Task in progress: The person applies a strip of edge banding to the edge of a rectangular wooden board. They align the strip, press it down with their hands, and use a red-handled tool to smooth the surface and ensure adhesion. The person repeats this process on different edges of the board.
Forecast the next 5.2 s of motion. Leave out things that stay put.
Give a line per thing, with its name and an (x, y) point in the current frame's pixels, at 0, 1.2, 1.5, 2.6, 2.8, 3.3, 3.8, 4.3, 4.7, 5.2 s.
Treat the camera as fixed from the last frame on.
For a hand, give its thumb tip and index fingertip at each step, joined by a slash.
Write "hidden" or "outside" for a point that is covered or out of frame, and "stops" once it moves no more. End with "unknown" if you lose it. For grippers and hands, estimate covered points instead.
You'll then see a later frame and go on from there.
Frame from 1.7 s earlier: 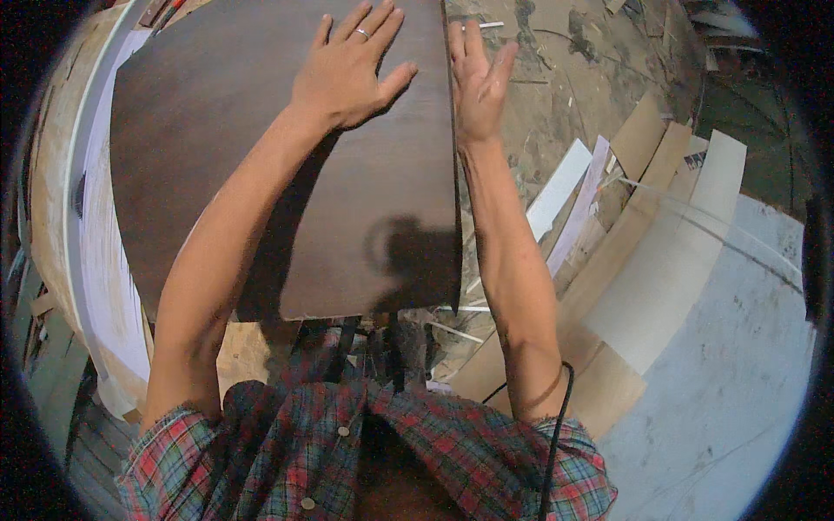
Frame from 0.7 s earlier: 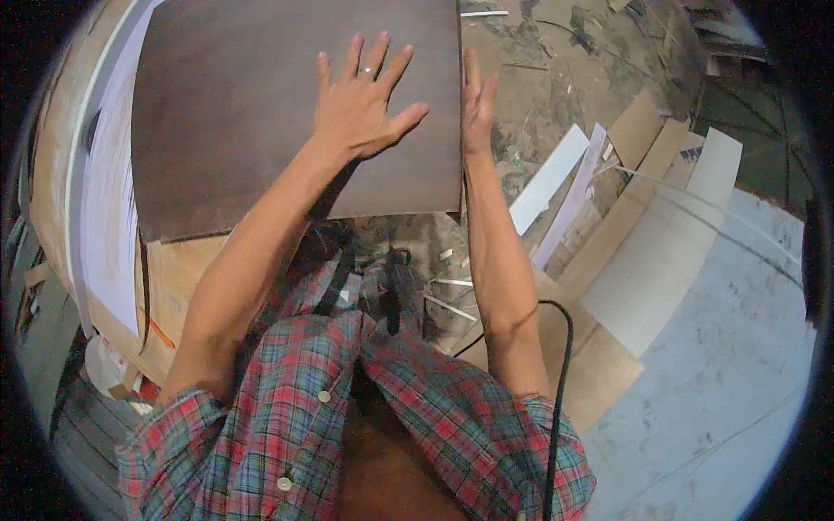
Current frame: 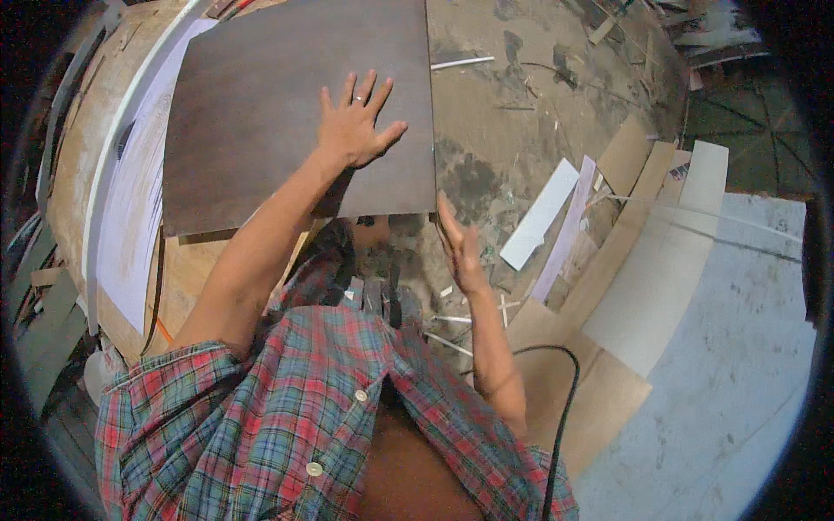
dark brown edge banding strip: (431, 91) (435, 85) (433, 97) (435, 77) (439, 70) (447, 60) (428, 34) (431, 35) (423, 42) (404, 98)
left hand: (400, 124)/(387, 79) (424, 169)/(422, 143) (435, 152)/(413, 129) (447, 155)/(417, 118) (443, 45)/(417, 31) outside/(388, 6) outside/(382, 3) outside/(380, 6) outside outside
right hand: (473, 227)/(439, 199) (480, 167)/(444, 145) (480, 171)/(451, 145) (474, 169)/(453, 148) (474, 170)/(451, 154) (480, 2)/(477, 3) outside outside (435, 3)/(422, 5) (447, 160)/(447, 136)

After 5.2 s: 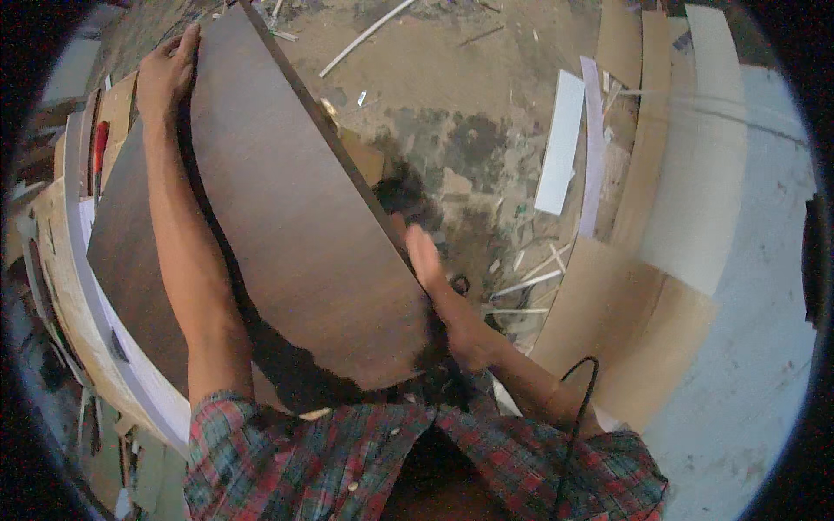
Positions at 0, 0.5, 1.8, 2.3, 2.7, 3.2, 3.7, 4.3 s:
dark brown edge banding strip: (336, 150) (353, 190) (341, 133) (335, 72) (297, 49) (369, 135) (369, 169) (319, 133)
left hand: (195, 26)/(182, 36) (346, 248)/(306, 187) (201, 30)/(187, 65) (212, 24)/(200, 56) (215, 24)/(204, 62) (207, 27)/(190, 51) (200, 24)/(165, 55) (193, 37)/(181, 69)
right hand: (446, 341)/(425, 228) (400, 215)/(381, 166) (451, 264)/(423, 211) (367, 64)/(335, 59) outside (286, 5)/outside (496, 291)/(465, 214) (439, 263)/(398, 194)

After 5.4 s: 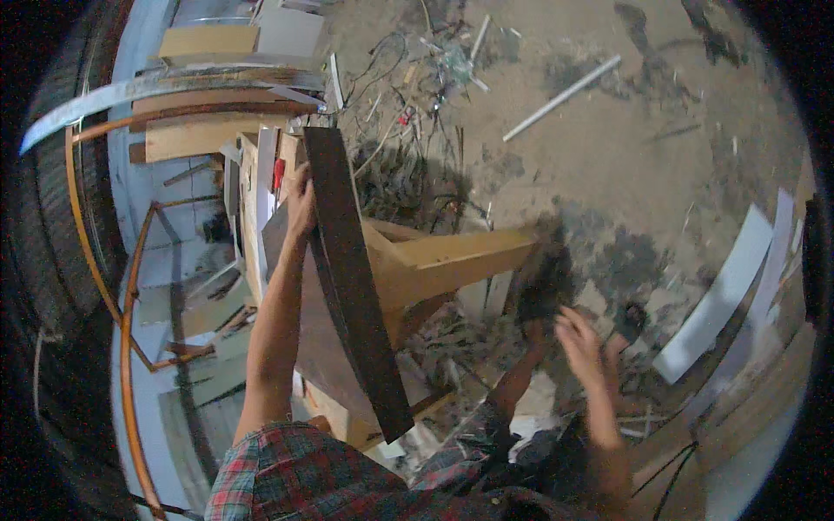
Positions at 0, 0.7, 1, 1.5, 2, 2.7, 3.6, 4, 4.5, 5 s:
dark brown edge banding strip: (348, 280) (388, 250) (387, 269) (505, 264) (309, 482) (437, 326) (424, 286) (417, 293) (418, 289) (418, 282)
left hand: (311, 176)/(309, 161) (352, 165)/(343, 158) (341, 164)/(338, 159) (313, 211)/(297, 192) (375, 415)/(403, 352) (407, 462)/(414, 442) (420, 430)/(441, 416) (426, 428)/(445, 414) (430, 400)/(447, 401) (427, 420)/(450, 409)
right hand: (558, 328)/(563, 308) (393, 105)/(414, 107) (466, 71)/(470, 78) unknown

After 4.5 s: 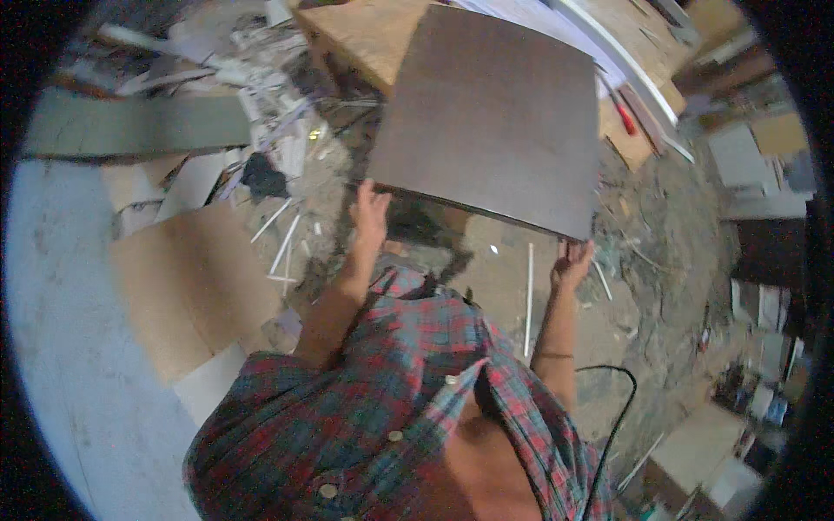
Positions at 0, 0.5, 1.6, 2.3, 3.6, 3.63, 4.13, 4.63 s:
dark brown edge banding strip: (472, 211) (477, 212) (474, 252) (445, 264) (209, 91) (212, 82) (275, 2) outside
left hand: (380, 188)/(370, 184) (362, 181)/(360, 181) (356, 214)/(371, 196) (307, 248)/(314, 210) (210, 58)/(229, 66) (212, 50)/(231, 59) outside outside
right hand: (591, 243)/(584, 233) (589, 241)/(581, 235) (590, 272)/(588, 253) (607, 278)/(592, 239) outside outside outside outside

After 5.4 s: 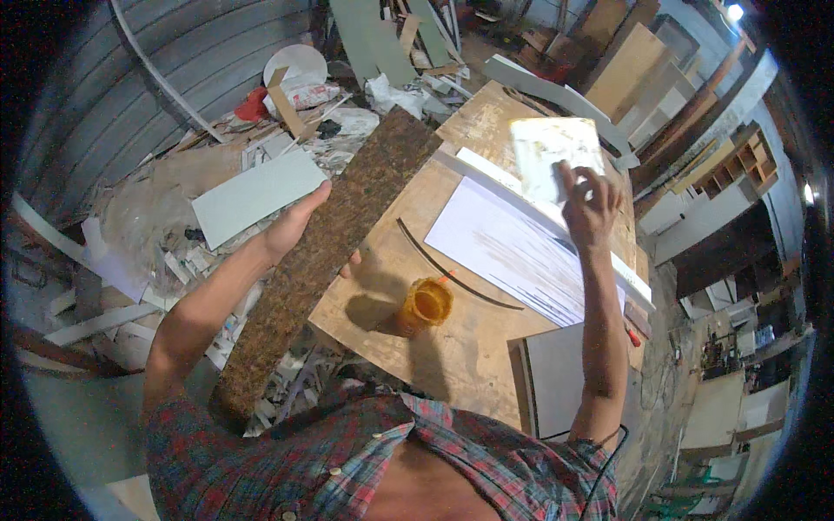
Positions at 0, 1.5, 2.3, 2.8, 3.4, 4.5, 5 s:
dark brown edge banding strip: (319, 254) (281, 230) (220, 142) (358, 223) outside outside (612, 516)
white glue-stained spreader card: (554, 156) (537, 194) (422, 294) (439, 302) (439, 302) hidden hidden
left hand: (329, 181)/(364, 216) (288, 157)/(317, 185) (189, 79)/(225, 74) (246, 58)/(268, 41) (580, 476)/(593, 471) (630, 517)/(653, 499) (642, 503)/(645, 504)
right hand: (571, 188)/(558, 169) (558, 233)/(539, 204) (423, 339)/(425, 302) (397, 389)/(448, 346) outside outside outside/(596, 511)

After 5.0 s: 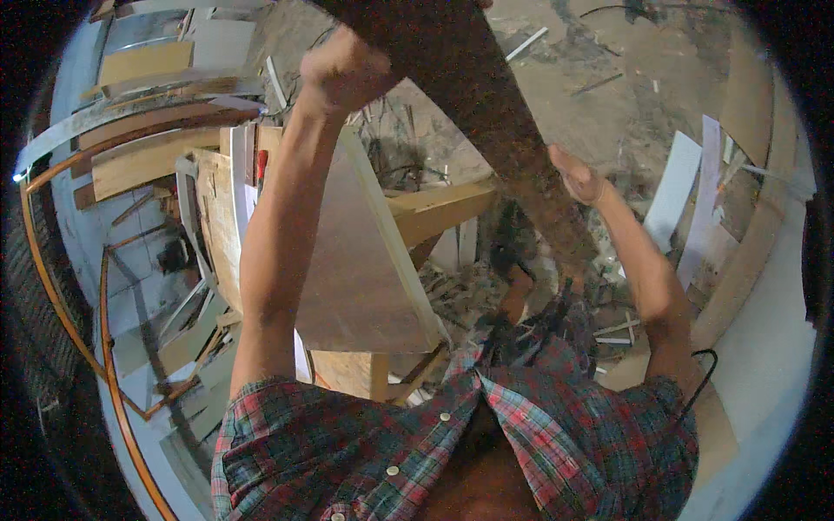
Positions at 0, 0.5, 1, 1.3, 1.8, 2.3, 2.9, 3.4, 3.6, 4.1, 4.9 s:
dark brown edge banding strip: (502, 130) (476, 117) (435, 167) (436, 207) (427, 220) (419, 238) (402, 239) (397, 237) (397, 241) (396, 243) (393, 211)
left hand: (419, 64)/(436, 25) (321, 64)/(342, 50) (322, 80)/(335, 81) (345, 93)/(358, 96) (340, 96)/(357, 99) (328, 92)/(350, 89) (320, 81)/(339, 71) (319, 83)/(339, 74) (319, 83)/(338, 75) (322, 87)/(340, 81) (337, 101)/(357, 104)
right hand: (558, 143)/(513, 139) (518, 144)/(490, 156) (469, 202)/(466, 199) (457, 237)/(458, 229) (439, 248)/(439, 239) (420, 258)/(425, 242) (395, 279)/(408, 247) (406, 284)/(412, 259) (417, 301)/(421, 277) (424, 319)/(433, 297) (391, 233)/(399, 207)

